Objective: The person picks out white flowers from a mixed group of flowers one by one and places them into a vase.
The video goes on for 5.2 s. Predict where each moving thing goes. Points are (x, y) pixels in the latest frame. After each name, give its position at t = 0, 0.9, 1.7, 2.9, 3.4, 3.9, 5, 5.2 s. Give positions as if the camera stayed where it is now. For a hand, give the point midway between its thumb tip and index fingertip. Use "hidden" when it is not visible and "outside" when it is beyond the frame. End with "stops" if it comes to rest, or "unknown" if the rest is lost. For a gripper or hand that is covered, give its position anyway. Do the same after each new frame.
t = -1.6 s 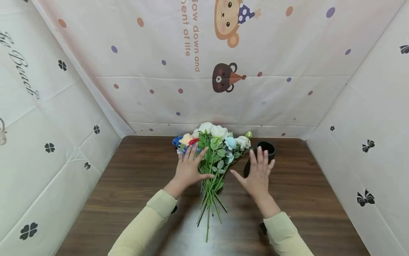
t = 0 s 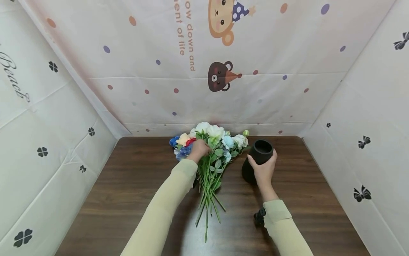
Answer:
large cream-white rose: (215, 132) (217, 131) (220, 123) (228, 109) (232, 110) (235, 112) (257, 124) (256, 124)
left hand: (213, 151) (213, 150) (215, 143) (223, 132) (226, 126) (230, 121) (254, 135) (252, 139)

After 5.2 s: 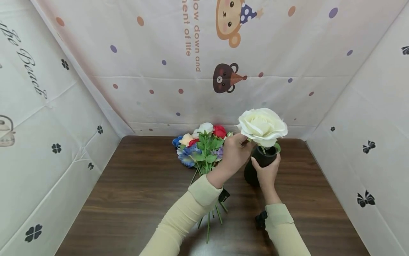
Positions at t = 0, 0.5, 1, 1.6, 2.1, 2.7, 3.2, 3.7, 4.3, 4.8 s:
large cream-white rose: (263, 127) (266, 132) (266, 134) (271, 137) (272, 138) (281, 143) (292, 145) stops
left hand: (257, 142) (261, 143) (262, 145) (265, 148) (265, 150) (271, 151) (276, 154) (261, 150) (214, 145) (203, 154)

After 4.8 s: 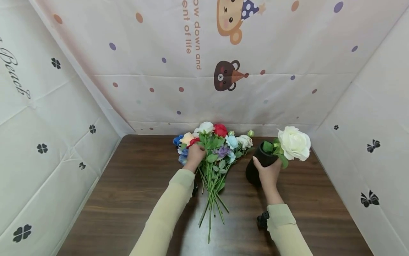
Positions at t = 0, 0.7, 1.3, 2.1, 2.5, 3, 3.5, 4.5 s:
round white rose: (206, 127) (205, 128) (204, 127) (211, 114) (216, 108) (221, 102) (225, 106) (255, 110)
left hand: (204, 154) (207, 155) (206, 152) (210, 140) (213, 136) (216, 133) (222, 134) (252, 130)

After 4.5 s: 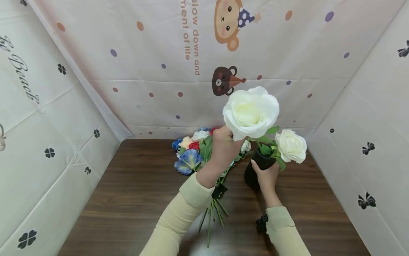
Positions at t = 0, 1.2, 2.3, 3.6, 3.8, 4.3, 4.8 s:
round white rose: (251, 113) (271, 141) (287, 146) stops
left hand: (249, 132) (264, 150) (274, 154) (210, 152) (208, 159) (207, 161) (209, 165)

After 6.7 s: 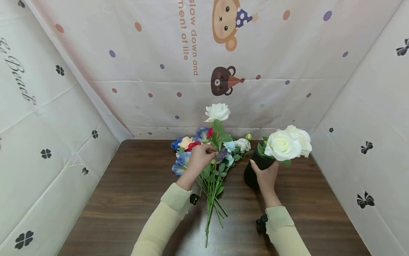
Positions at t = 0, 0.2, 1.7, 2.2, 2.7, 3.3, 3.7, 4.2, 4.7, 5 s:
ruffled white rose: (217, 113) (220, 114) hidden hidden (254, 133) (258, 139) (267, 143) (282, 149) (275, 148) (275, 148)

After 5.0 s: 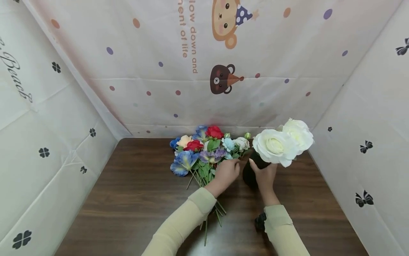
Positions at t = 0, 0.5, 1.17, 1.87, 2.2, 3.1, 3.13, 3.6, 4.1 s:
white peony stem with buds: (241, 144) (241, 144) (244, 145) (243, 125) (236, 112) (230, 124) (228, 124) (241, 123) (254, 122)
left hand: (242, 165) (227, 174) (227, 172) (224, 161) (225, 151) stops

